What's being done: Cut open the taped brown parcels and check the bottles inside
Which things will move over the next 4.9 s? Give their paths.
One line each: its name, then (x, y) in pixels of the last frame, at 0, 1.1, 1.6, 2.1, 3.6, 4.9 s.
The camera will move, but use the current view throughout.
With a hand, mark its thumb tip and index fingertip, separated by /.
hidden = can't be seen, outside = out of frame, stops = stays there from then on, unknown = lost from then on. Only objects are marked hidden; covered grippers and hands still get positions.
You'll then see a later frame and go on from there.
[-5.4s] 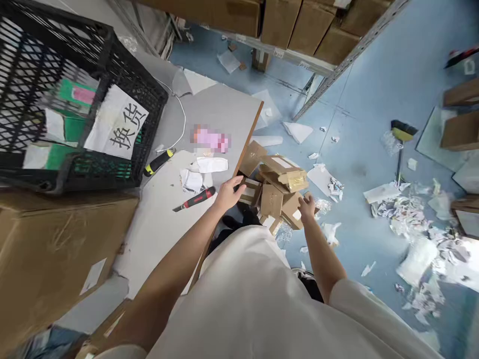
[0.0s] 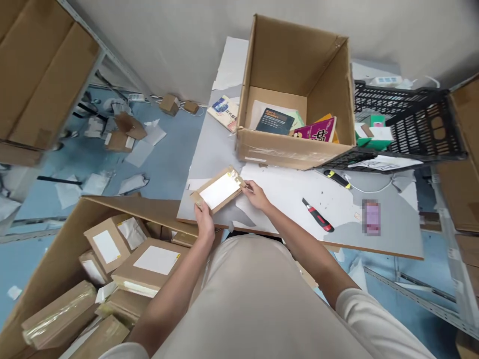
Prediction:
small taped brown parcel with white labels: (220, 190) (278, 201) (279, 203) (278, 204) (278, 205) (279, 210)
right hand: (243, 189)/(241, 183) (294, 220)/(296, 208) (299, 206)/(296, 209) (295, 227)/(297, 211) (297, 222)/(296, 214) (301, 219)/(298, 217)

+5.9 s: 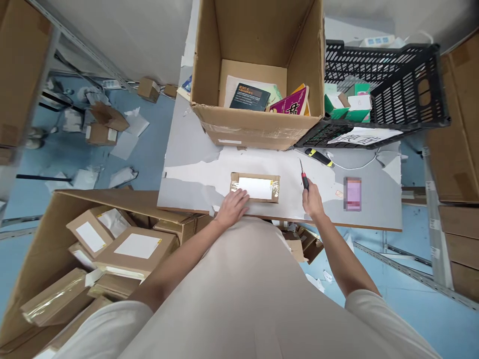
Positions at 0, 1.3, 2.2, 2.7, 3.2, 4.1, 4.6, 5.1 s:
small taped brown parcel with white labels: (254, 187) (255, 187) (256, 185) (259, 187) (259, 186) (260, 183) (258, 178) (259, 187)
red and black utility knife: (305, 179) (268, 186) (316, 202) (292, 198) (288, 194) (286, 200) (281, 196) (280, 183)
left hand: (248, 208)/(250, 198) (242, 202)/(251, 196) (242, 201)/(252, 195) (257, 203)/(255, 172) (259, 200)/(255, 173) (261, 198)/(255, 171) (264, 197)/(245, 171) (246, 193)/(244, 184)
right hand: (305, 190)/(305, 177) (269, 191)/(251, 186) (324, 211)/(314, 196) (295, 209)/(295, 194) (293, 211)/(293, 191) (295, 222)/(289, 199) (280, 198)/(281, 192) (279, 188)/(279, 183)

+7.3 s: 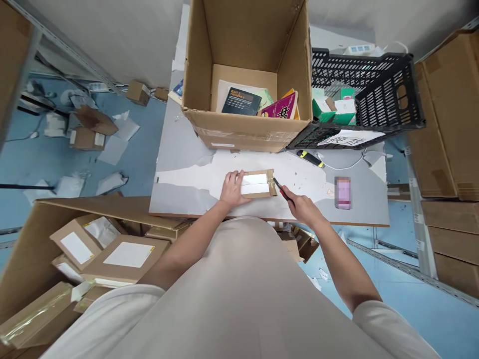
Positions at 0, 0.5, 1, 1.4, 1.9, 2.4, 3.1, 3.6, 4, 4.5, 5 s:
red and black utility knife: (285, 194) (284, 201) (298, 197) (283, 193) (283, 187) (287, 198) (287, 184) (284, 173) (263, 182) (266, 183) (293, 190)
left hand: (252, 199)/(244, 171) (252, 200)/(245, 171) (253, 204)/(244, 170) (240, 205)/(229, 186) (233, 190)/(233, 196) unknown
right hand: (291, 202)/(284, 187) (293, 212)/(285, 195) (297, 208)/(301, 192) (275, 198)/(277, 193) (276, 192)/(280, 192) (278, 207)/(281, 197) (278, 189)/(283, 189) (278, 181)/(281, 179) (264, 188)/(247, 182) (268, 188)/(253, 183) (304, 194)/(284, 186)

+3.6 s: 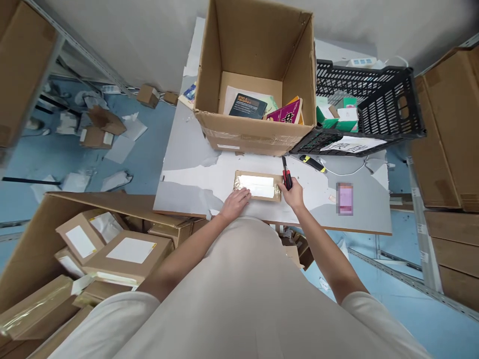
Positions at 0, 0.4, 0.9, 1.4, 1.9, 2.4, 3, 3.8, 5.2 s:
red and black utility knife: (287, 177) (266, 184) (269, 185) (295, 193) (297, 202) (291, 203) (293, 206) (287, 204) (294, 207)
left hand: (247, 202)/(250, 196) (246, 199)/(252, 196) (246, 199)/(251, 195) (246, 198)/(251, 196) (253, 203)/(254, 184) (257, 202)/(256, 173) (257, 201)/(256, 172) (258, 201)/(256, 173) (260, 201)/(252, 172)
right hand: (280, 184)/(283, 182) (266, 190)/(250, 183) (271, 190)/(256, 184) (306, 197)/(287, 189) (299, 209)/(300, 196) (292, 213)/(291, 199) (297, 219)/(296, 204) (290, 221)/(291, 202) (292, 212)/(298, 203)

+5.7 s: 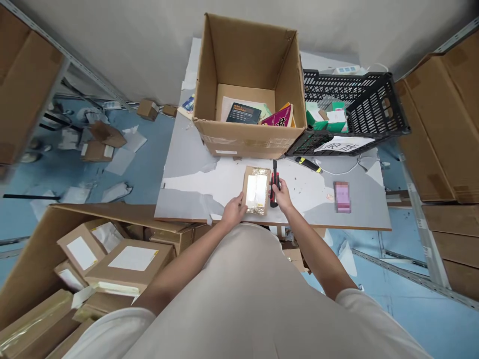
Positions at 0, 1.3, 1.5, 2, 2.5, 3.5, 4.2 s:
red and black utility knife: (275, 182) (286, 192) (282, 196) (288, 192) (280, 195) (276, 189) (276, 204)
left hand: (244, 206)/(242, 192) (246, 202)/(238, 176) (250, 206)/(245, 176) stops
right hand: (272, 184)/(275, 179) (284, 193)/(285, 184) (283, 202)/(283, 187) (284, 201)/(286, 186) (280, 201)/(282, 188) (279, 204)/(277, 186) (283, 216)/(278, 200)

